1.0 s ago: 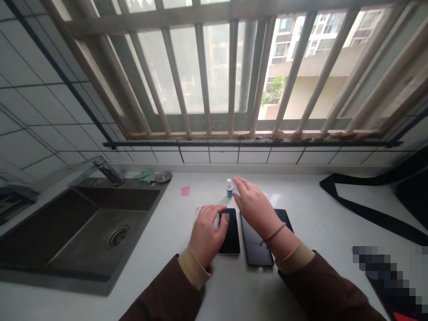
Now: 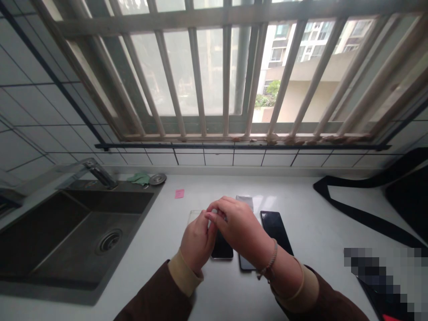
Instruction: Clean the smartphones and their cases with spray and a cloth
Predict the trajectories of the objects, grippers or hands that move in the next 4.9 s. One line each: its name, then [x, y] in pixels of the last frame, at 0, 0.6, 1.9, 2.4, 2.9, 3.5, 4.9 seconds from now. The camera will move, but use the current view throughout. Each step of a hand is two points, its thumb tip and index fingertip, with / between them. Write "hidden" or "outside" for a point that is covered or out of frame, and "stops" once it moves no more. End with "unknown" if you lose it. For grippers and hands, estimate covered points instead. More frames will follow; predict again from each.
small white spray bottle with blue label: [211, 218] [212, 220] [214, 221] [210, 219] [209, 219] [213, 223] [227, 197]
small clear bottle cap: [214, 212] [270, 191] [279, 200] stops
grey cleaning cloth: [245, 201] [245, 201] [243, 202] [242, 201] [224, 208] [226, 212] [210, 210]
left hand: [214, 221]/[217, 215] [222, 220]/[220, 217] [223, 221]/[223, 220] [221, 219]/[220, 217] [224, 219]/[221, 209] [225, 222]/[225, 215] [209, 207]/[210, 203]
right hand: [210, 214]/[209, 216] [271, 191]/[268, 189] [248, 201]/[247, 204] [246, 199]/[245, 205] [231, 206]/[227, 211] [214, 215]/[211, 214] [222, 195]/[224, 206]

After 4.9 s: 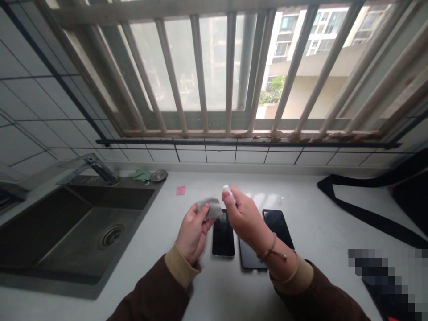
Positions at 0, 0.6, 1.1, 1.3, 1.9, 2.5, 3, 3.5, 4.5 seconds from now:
small white spray bottle with blue label: [229, 194] hidden hidden hidden [240, 205] hidden hidden hidden hidden
right hand: [224, 193]/[225, 204] [212, 206]/[222, 216] [219, 199]/[224, 219] [222, 197]/[230, 219] [239, 183]/[238, 211] [229, 188]/[237, 213] [222, 197]/[232, 217] stops

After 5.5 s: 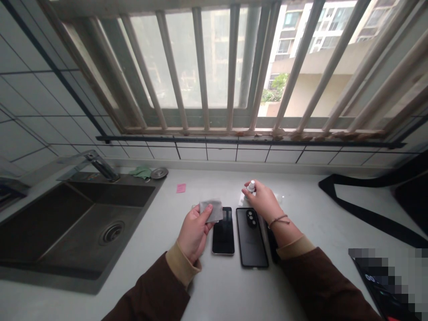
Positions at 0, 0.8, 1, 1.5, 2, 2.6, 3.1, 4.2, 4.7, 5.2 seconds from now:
grey cleaning cloth: [212, 210] [213, 210] [212, 209] [222, 195] [225, 191] [225, 198] [222, 189] [214, 205] [211, 209] [209, 225]
transparent phone case: [193, 209] [193, 209] [193, 209] [193, 209] [193, 209] [209, 212] [219, 221] [219, 230] [214, 220] [206, 212]
left hand: [215, 205]/[215, 203] [208, 202]/[213, 200] [203, 200]/[212, 196] [205, 202]/[206, 198] [186, 213]/[190, 216] [211, 206]/[212, 210] [213, 207]/[223, 202] [211, 204]/[226, 199] [206, 202]/[220, 200] [198, 200]/[212, 196]
right hand: [245, 190]/[246, 188] [246, 179]/[249, 169] [225, 191]/[222, 192] [229, 185]/[221, 195] [233, 182]/[227, 188] [231, 188]/[226, 189] [226, 198]/[219, 192] [217, 208]/[209, 198] [212, 214]/[208, 210] [212, 233]/[207, 233]

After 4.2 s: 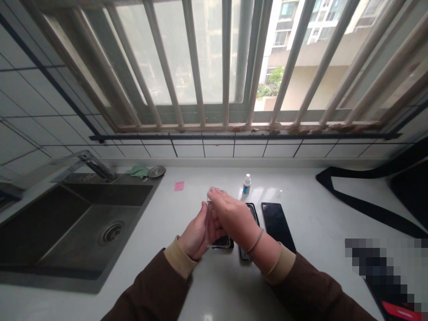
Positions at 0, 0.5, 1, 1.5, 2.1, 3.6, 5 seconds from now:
grey cleaning cloth: [211, 202] [209, 205] [206, 221] [230, 186] [203, 219] hidden [215, 197]
transparent phone case: [217, 226] [212, 216] [205, 209] [215, 217] [208, 212] [201, 209] [211, 213]
left hand: [208, 201]/[224, 196] [203, 199]/[217, 196] [196, 197]/[210, 193] [204, 199]/[220, 198] [201, 199]/[214, 198] [191, 196]/[199, 191] [201, 198]/[208, 189]
right hand: [215, 205]/[206, 195] [210, 210]/[206, 207] [210, 229]/[205, 229] [233, 181]/[227, 186] [212, 225]/[204, 225] [215, 233]/[206, 231] [218, 209]/[212, 200]

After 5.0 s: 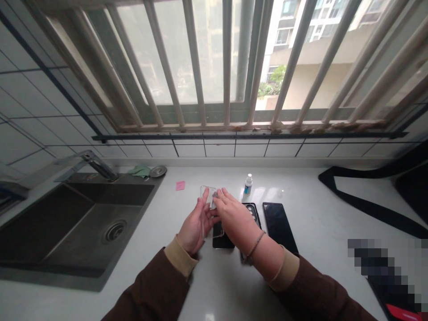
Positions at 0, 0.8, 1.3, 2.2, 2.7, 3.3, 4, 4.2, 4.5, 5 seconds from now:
grey cleaning cloth: [216, 197] [201, 227] [206, 223] [216, 193] [218, 186] [208, 215] [220, 192] [229, 182] [212, 199] [230, 187]
transparent phone case: [211, 213] [197, 206] [198, 206] [215, 222] [215, 219] [201, 209] [214, 219] [212, 218] [212, 225] [208, 214]
left hand: [202, 197]/[209, 188] [187, 194]/[196, 186] [188, 196]/[199, 191] [210, 203]/[227, 208] [205, 198]/[223, 198] [191, 194]/[208, 192] [205, 199]/[227, 210] [204, 197]/[225, 205] [211, 202]/[228, 212] [200, 196]/[218, 197]
right hand: [219, 209]/[213, 200] [207, 230]/[202, 230] [208, 221]/[201, 231] [222, 200]/[214, 194] [226, 194]/[215, 185] [216, 207]/[209, 217] [226, 192]/[221, 199] [235, 184]/[228, 181] [221, 201]/[209, 195] [236, 187]/[233, 194]

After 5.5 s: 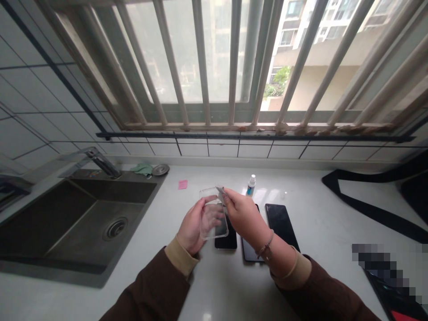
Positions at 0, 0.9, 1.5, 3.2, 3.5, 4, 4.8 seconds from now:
grey cleaning cloth: [221, 196] [208, 215] [226, 190] [198, 218] [219, 203] [210, 204] [209, 207]
transparent phone case: [213, 215] [177, 206] [201, 210] [193, 200] [200, 207] [212, 226] [211, 228]
left hand: [207, 200]/[217, 197] [177, 195]/[180, 187] [189, 191]/[212, 193] [189, 191]/[195, 198] [184, 190]/[197, 191] [203, 197]/[223, 195] [204, 197]/[224, 195]
right hand: [224, 196]/[215, 196] [207, 210]/[202, 214] [232, 185]/[223, 185] [210, 222]/[193, 220] [223, 195]/[215, 198] [219, 210]/[206, 196] [217, 212]/[204, 197]

